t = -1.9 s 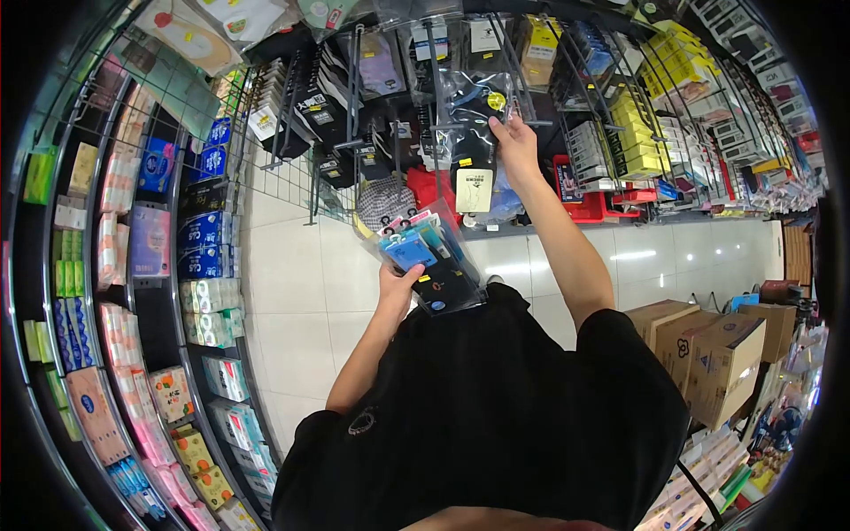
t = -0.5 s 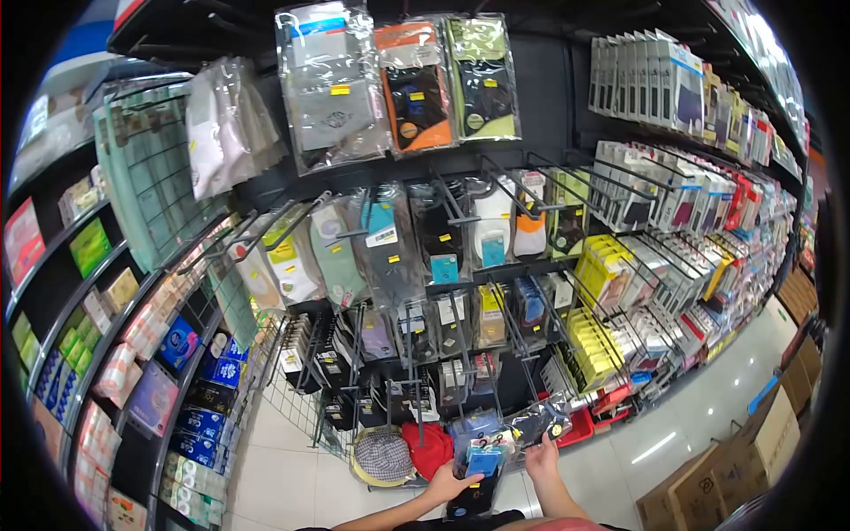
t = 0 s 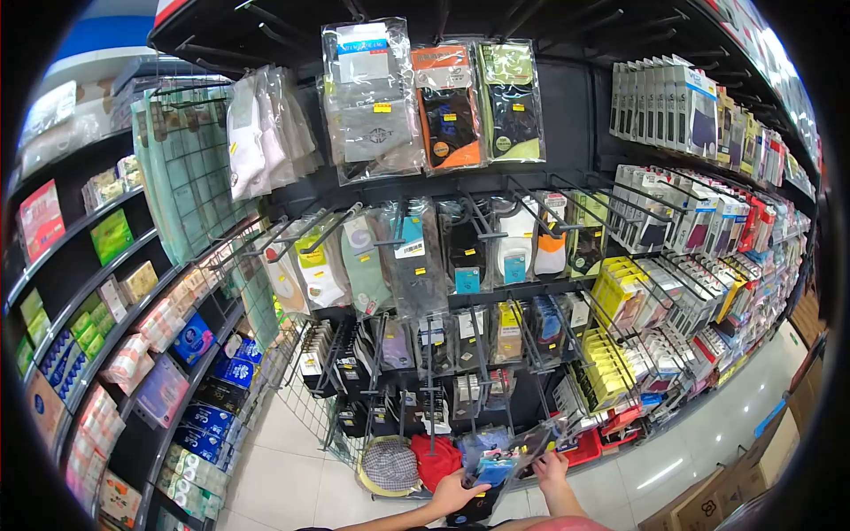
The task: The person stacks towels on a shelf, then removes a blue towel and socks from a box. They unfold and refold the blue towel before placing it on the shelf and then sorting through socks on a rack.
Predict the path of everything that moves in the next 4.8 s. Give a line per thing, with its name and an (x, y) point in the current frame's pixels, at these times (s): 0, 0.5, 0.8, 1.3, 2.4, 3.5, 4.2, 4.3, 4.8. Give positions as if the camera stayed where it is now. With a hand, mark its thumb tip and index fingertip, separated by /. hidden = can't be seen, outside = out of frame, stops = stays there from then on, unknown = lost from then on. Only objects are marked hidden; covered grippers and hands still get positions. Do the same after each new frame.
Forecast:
black sock pack with white label: (533, 445) (495, 477) (484, 485) (465, 484) (523, 416) (520, 474) (539, 466) (524, 462) (475, 449)
bunch of blue sock packs: (489, 475) (480, 489) (471, 499) (447, 500) (475, 509) (493, 505) (511, 501) (515, 498) (503, 501)
left hand: (489, 485)/(476, 474) (468, 500)/(461, 482) (458, 509)/(457, 490) (435, 508)/(433, 494) (457, 514)/(463, 500) (477, 511)/(479, 498) (494, 509)/(496, 495) (496, 508)/(500, 493) (487, 513)/(489, 496)
right hand: (547, 451)/(555, 445) (509, 478)/(499, 463) (494, 485)/(485, 479) (475, 479)/(480, 477) (549, 388)/(550, 379) (523, 462)/(526, 463) (543, 456)/(546, 458) (527, 456)/(529, 453) (483, 439)/(484, 439)

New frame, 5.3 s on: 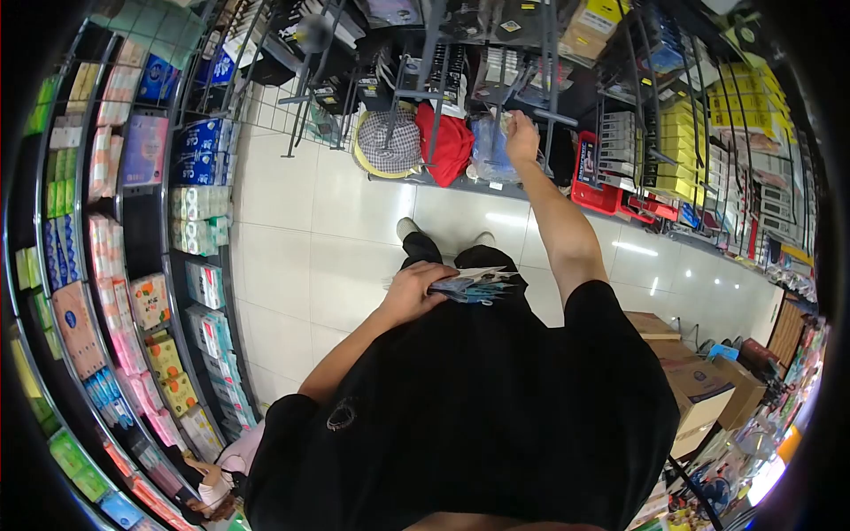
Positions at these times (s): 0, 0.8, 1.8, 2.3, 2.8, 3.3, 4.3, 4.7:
black sock pack with white label: (497, 139) hidden (499, 77) stops
black sock pack with teal label: hidden hidden hidden hidden hidden hidden (572, 221) (548, 213)
black sock pack with blue label: hidden hidden (437, 218) (443, 237) (484, 249) (519, 274) (511, 237) (484, 211)
bunch of blue sock packs: (471, 284) (443, 281) (441, 204) (447, 224) (467, 237) (513, 262) (506, 223) (472, 197)
left hand: (445, 296)/(454, 272) (424, 299)/(426, 273) (439, 203)/(440, 193) (452, 234)/(453, 214) (478, 255)/(478, 225) (517, 274)/(521, 254) (507, 225)/(502, 196) (481, 201)/(476, 177)
right hand: (511, 119)/(512, 115) (511, 84)/(509, 84) (456, 218)/(498, 195) (460, 238)/(479, 237) (501, 245)/(514, 251) (564, 264)/(546, 260) (613, 224)/(609, 220) (575, 208)/(584, 217)

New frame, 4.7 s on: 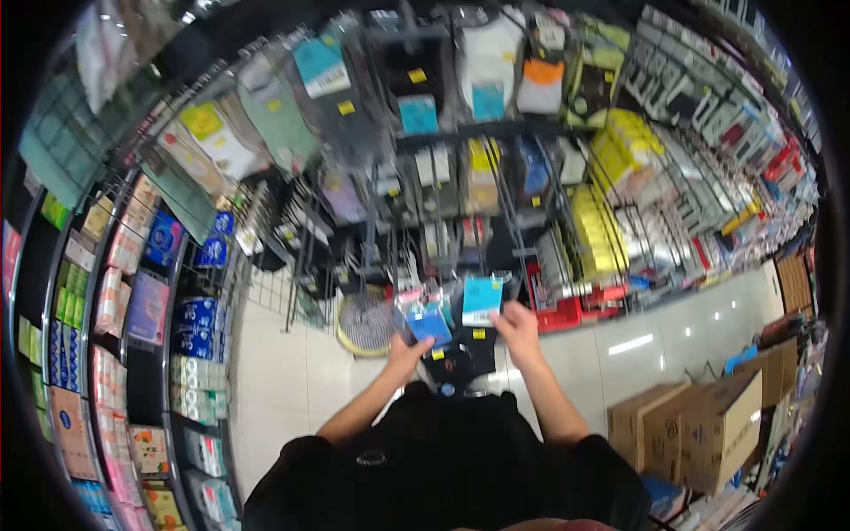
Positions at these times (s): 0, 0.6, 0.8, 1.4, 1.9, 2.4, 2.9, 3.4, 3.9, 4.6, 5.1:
black sock pack with teal label: (478, 329) (470, 314) (479, 266) (367, 89) (347, 109) (340, 117) stops
black sock pack with blue label: (436, 345) (419, 336) (417, 339) (387, 341) (383, 321) (430, 331) (437, 334) (424, 330) (420, 335) (467, 362) (504, 367)
bunch of blue sock packs: (425, 337) (413, 328) (414, 330) (388, 332) (382, 313) (427, 324) (435, 327) (420, 323) (416, 328) (439, 349) (465, 356)
left hand: (431, 338)/(425, 323) (423, 329)/(419, 314) (421, 333)/(420, 320) (394, 341)/(391, 328) (386, 312)/(382, 303) (433, 317)/(431, 306) (439, 322)/(437, 309) (424, 320)/(421, 306) (422, 325)/(419, 311) (451, 353)/(443, 334) (477, 354)/(471, 336)
right hand: (492, 317)/(501, 320) (465, 306)/(466, 298) (465, 250)/(474, 236) (352, 60)/(364, 59) (357, 89)/(376, 52) (442, 472)/(444, 428) (439, 504)/(446, 458) (438, 414)/(436, 390) (444, 335)/(458, 319) (481, 349)/(493, 348) (512, 349)/(513, 340)

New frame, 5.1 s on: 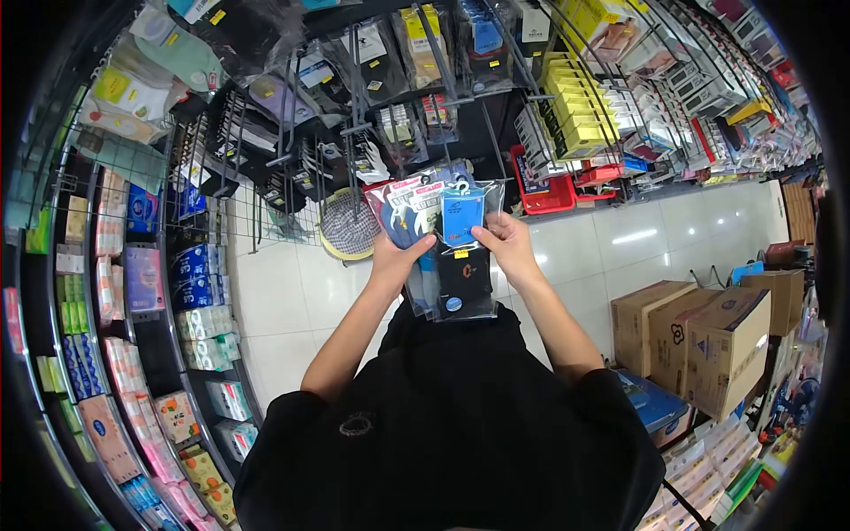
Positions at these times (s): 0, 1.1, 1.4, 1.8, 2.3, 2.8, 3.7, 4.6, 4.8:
black sock pack with blue label: (464, 252) (524, 89) (509, 70) (485, 49) stops
black sock pack with teal label: hidden (436, 238) (426, 233) (418, 221) (442, 223) (453, 241) (222, 16) (228, 9) (232, 26)
bunch of blue sock packs: (417, 243) (405, 222) (390, 219) (378, 215) (401, 216) (399, 252) (314, 295) (270, 286) (272, 280)
left hand: (431, 239)/(422, 219) (420, 221)/(412, 207) (409, 219)/(398, 205) (395, 208)/(383, 193) (419, 210)/(409, 192) (408, 239)/(400, 222) (304, 290)/(302, 275) (259, 281)/(261, 270) (263, 272)/(264, 259)
right hand: (474, 231)/(475, 219) (535, 70)/(535, 66) (520, 50)/(520, 46) (516, 75)/(528, 67) (449, 201)/(462, 201) (458, 224)/(466, 219) outside outside (198, 29)/outside

